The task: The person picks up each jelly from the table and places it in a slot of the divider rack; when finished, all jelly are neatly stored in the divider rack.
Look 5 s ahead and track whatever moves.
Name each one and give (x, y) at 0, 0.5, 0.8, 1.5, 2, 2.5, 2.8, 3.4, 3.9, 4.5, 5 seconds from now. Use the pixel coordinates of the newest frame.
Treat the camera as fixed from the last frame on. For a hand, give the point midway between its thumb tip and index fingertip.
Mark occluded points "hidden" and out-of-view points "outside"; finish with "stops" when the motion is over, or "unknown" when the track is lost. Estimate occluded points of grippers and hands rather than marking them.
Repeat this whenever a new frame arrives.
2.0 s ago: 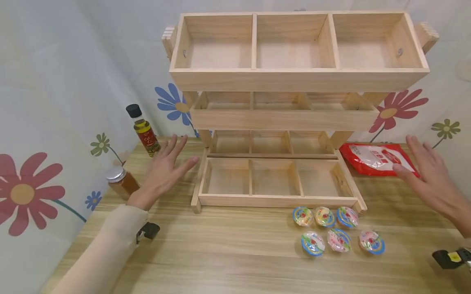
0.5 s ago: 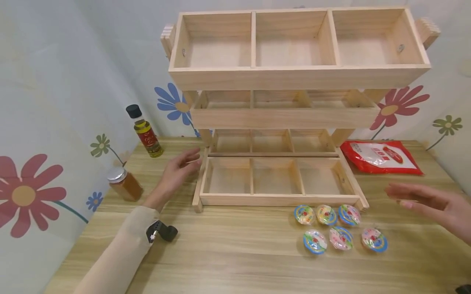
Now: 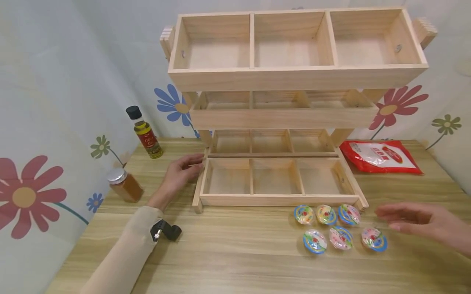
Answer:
pink jelly cup: (374, 239) (374, 239) (374, 239) (374, 239) (373, 239) (373, 236) (375, 225) (333, 203) (292, 188) (259, 171) (234, 172)
right hand: (376, 213) (371, 227) (369, 231) (366, 233) (363, 234) (363, 230) (365, 220) (323, 201) (285, 188) (253, 171) (228, 171)

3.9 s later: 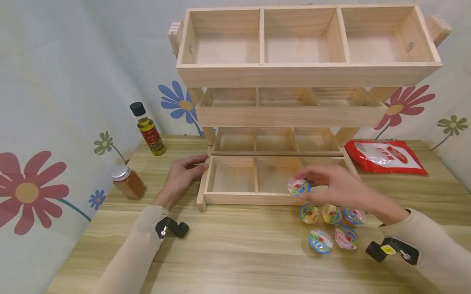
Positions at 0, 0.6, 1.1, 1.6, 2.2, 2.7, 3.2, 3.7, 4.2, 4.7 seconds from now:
pink jelly cup: (298, 187) (265, 170) (239, 170) (229, 168) (224, 167) (221, 168) stops
right hand: (291, 187) (258, 170) (233, 170) (222, 168) (217, 166) (215, 166) (214, 167) (221, 165) (232, 169) (249, 178)

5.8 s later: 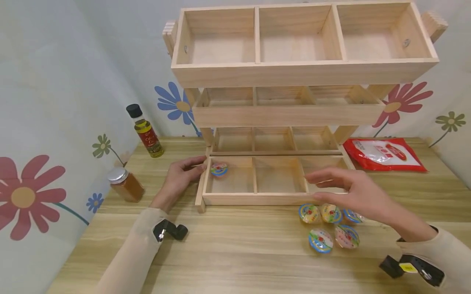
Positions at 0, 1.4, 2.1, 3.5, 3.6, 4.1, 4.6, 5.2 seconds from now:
pink jelly cup with blue-striped lid: (353, 216) (353, 216) (353, 216) (356, 216) (356, 216) (357, 208) (356, 206) (353, 205)
right hand: (304, 186) (348, 198) (348, 203) (343, 218) (344, 218) (346, 211) (344, 208) (341, 209)

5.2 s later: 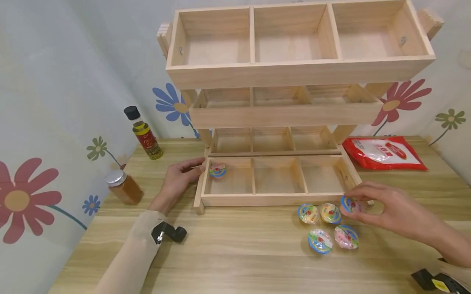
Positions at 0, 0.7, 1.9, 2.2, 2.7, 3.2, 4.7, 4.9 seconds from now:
pink jelly cup with blue-striped lid: (351, 205) (327, 203) (264, 190) (248, 189) (227, 186) (219, 176) (215, 183) (215, 184)
right hand: (341, 209) (317, 207) (256, 191) (240, 190) (219, 186) (211, 176) (210, 184) (209, 184)

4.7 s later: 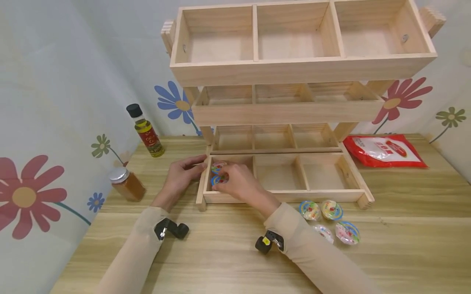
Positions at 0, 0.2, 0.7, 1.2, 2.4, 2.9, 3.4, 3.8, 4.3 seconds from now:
right hand: (212, 181) (211, 181) (211, 182) (213, 180) (270, 173) (312, 183) (326, 197) (328, 201) (323, 208)

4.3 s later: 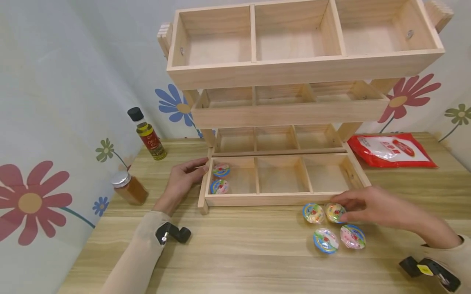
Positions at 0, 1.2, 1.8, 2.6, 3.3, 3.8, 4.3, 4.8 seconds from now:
yellow jelly cup: (336, 212) (336, 212) (338, 205) (324, 190) (297, 179) (283, 171) (276, 166) (270, 166)
right hand: (327, 210) (325, 212) (327, 207) (315, 192) (288, 178) (276, 171) (270, 166) (262, 166)

